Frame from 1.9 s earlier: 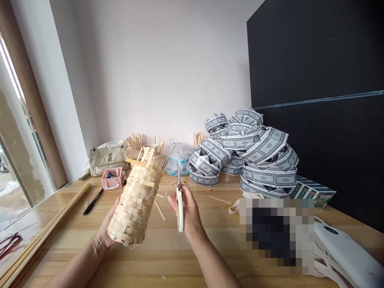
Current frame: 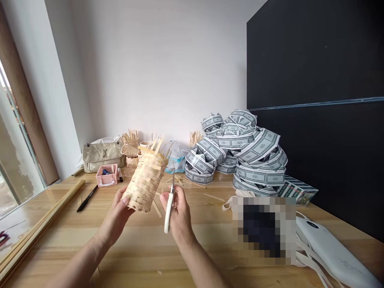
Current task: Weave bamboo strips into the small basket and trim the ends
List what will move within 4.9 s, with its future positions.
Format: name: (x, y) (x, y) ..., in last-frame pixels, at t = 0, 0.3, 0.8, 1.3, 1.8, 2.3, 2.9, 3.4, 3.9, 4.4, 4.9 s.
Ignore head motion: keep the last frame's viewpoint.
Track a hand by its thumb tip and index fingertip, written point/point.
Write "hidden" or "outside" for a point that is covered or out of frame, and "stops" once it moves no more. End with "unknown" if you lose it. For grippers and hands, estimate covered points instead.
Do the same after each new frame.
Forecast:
tall woven bamboo basket: (145, 179) (142, 187) (142, 178) (140, 179) (144, 183) (146, 187) (147, 187) (138, 178) (138, 178) (128, 186) (129, 192)
white-handled scissors: (170, 204) (175, 192) (169, 194) (165, 193) (164, 190) (165, 187) (166, 188) (162, 195) (157, 204) (148, 212) (166, 215)
left hand: (129, 193)/(134, 184) (122, 187)/(134, 183) (124, 194)/(130, 181) (125, 196)/(129, 180) (132, 200)/(133, 183) (135, 200)/(136, 184) (135, 200)/(137, 185) (121, 192)/(134, 182) (127, 202)/(134, 181) (129, 198)/(137, 186) (113, 200)/(133, 194)
right hand: (162, 195)/(168, 188) (173, 193)/(173, 182) (168, 195)/(167, 189) (167, 195)/(164, 182) (167, 191)/(165, 178) (166, 188)/(167, 177) (167, 189)/(168, 180) unknown

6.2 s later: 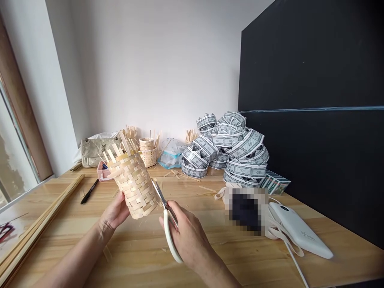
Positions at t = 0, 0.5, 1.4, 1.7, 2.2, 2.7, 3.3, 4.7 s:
tall woven bamboo basket: (133, 181) (136, 183) (135, 183) (137, 186) (138, 185) (139, 186) (143, 191) (131, 185)
white-handled scissors: (167, 218) (165, 209) (164, 214) (161, 208) (161, 202) (161, 201) (164, 199) (150, 197)
left hand: (124, 190)/(137, 181) (128, 197)/(141, 185) (128, 195)/(139, 183) (133, 199)/(143, 186) (138, 201)/(148, 186) (138, 200)/(147, 185) (133, 191)/(143, 183) (134, 186)/(130, 177)
right hand: (165, 217)/(165, 215) (161, 206)/(164, 210) (162, 215)/(163, 205) (159, 207)/(161, 203) (155, 198)/(159, 200) (157, 200)/(158, 202) (158, 197)/(158, 194) (146, 196)/(152, 194)

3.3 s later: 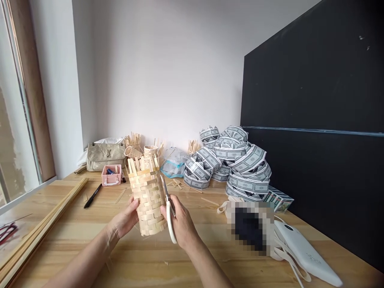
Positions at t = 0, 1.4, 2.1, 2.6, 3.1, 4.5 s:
tall woven bamboo basket: (148, 198) (137, 192) (138, 192) (138, 191) (138, 191) (141, 192)
white-handled scissors: (169, 208) (152, 205) (152, 205) (151, 202) (152, 200) (153, 198)
left hand: (139, 197)/(148, 190) (141, 192)/(136, 183) (145, 196)/(135, 184) (147, 197)/(134, 183) (147, 197)/(132, 179) (148, 198)/(139, 185)
right hand: (163, 206)/(164, 203) (151, 204)/(157, 201) (151, 201)/(156, 201) (148, 194)/(152, 197) (147, 188)/(151, 195) (151, 193)/(157, 194)

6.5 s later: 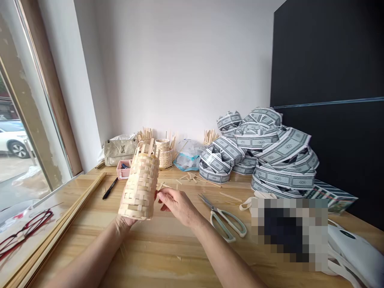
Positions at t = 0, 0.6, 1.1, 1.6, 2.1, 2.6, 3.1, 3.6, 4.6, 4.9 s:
tall woven bamboo basket: (141, 184) (148, 180) (146, 178) (133, 173) (133, 172) (132, 171) (133, 170) (139, 174) (136, 178) (135, 177)
white-handled scissors: (221, 217) (221, 217) (221, 217) (212, 216) (217, 214) (191, 185) (173, 198) (174, 199) (196, 193) (201, 199)
left hand: (131, 182)/(143, 177) (141, 184)/(153, 180) (145, 187)/(148, 176) (124, 179)/(134, 169) (128, 179)/(136, 171) (132, 179)/(135, 170) (135, 179)/(135, 170) (142, 182)/(143, 173) (124, 180)/(135, 174) unknown
right hand: (158, 192)/(155, 199) (162, 197)/(163, 188) (172, 191)/(172, 180) (216, 224)/(215, 221) (229, 223)/(220, 207) (191, 187)/(185, 178) (172, 201)/(172, 195) (170, 200)/(172, 194) (197, 194)/(197, 193) (203, 200)/(202, 201)

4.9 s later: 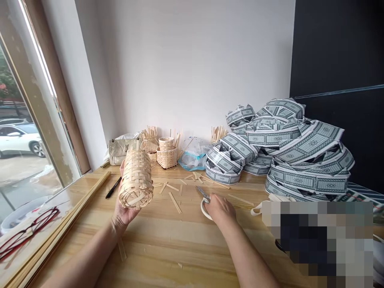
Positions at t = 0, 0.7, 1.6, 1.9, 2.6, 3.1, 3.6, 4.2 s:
tall woven bamboo basket: (136, 177) (136, 176) (139, 178) (142, 180) (141, 179) (143, 177) (134, 169) (151, 154)
white-handled scissors: (206, 202) (170, 199) (172, 197) (175, 195) (177, 193) (207, 198) (218, 200) (219, 198)
right hand: (208, 203)/(207, 203) (170, 203)/(170, 192) (169, 202)/(171, 194) (173, 198)/(175, 189) (175, 194)/(176, 189) (211, 200)/(211, 199) (220, 201)/(214, 200) (223, 202)/(217, 200)

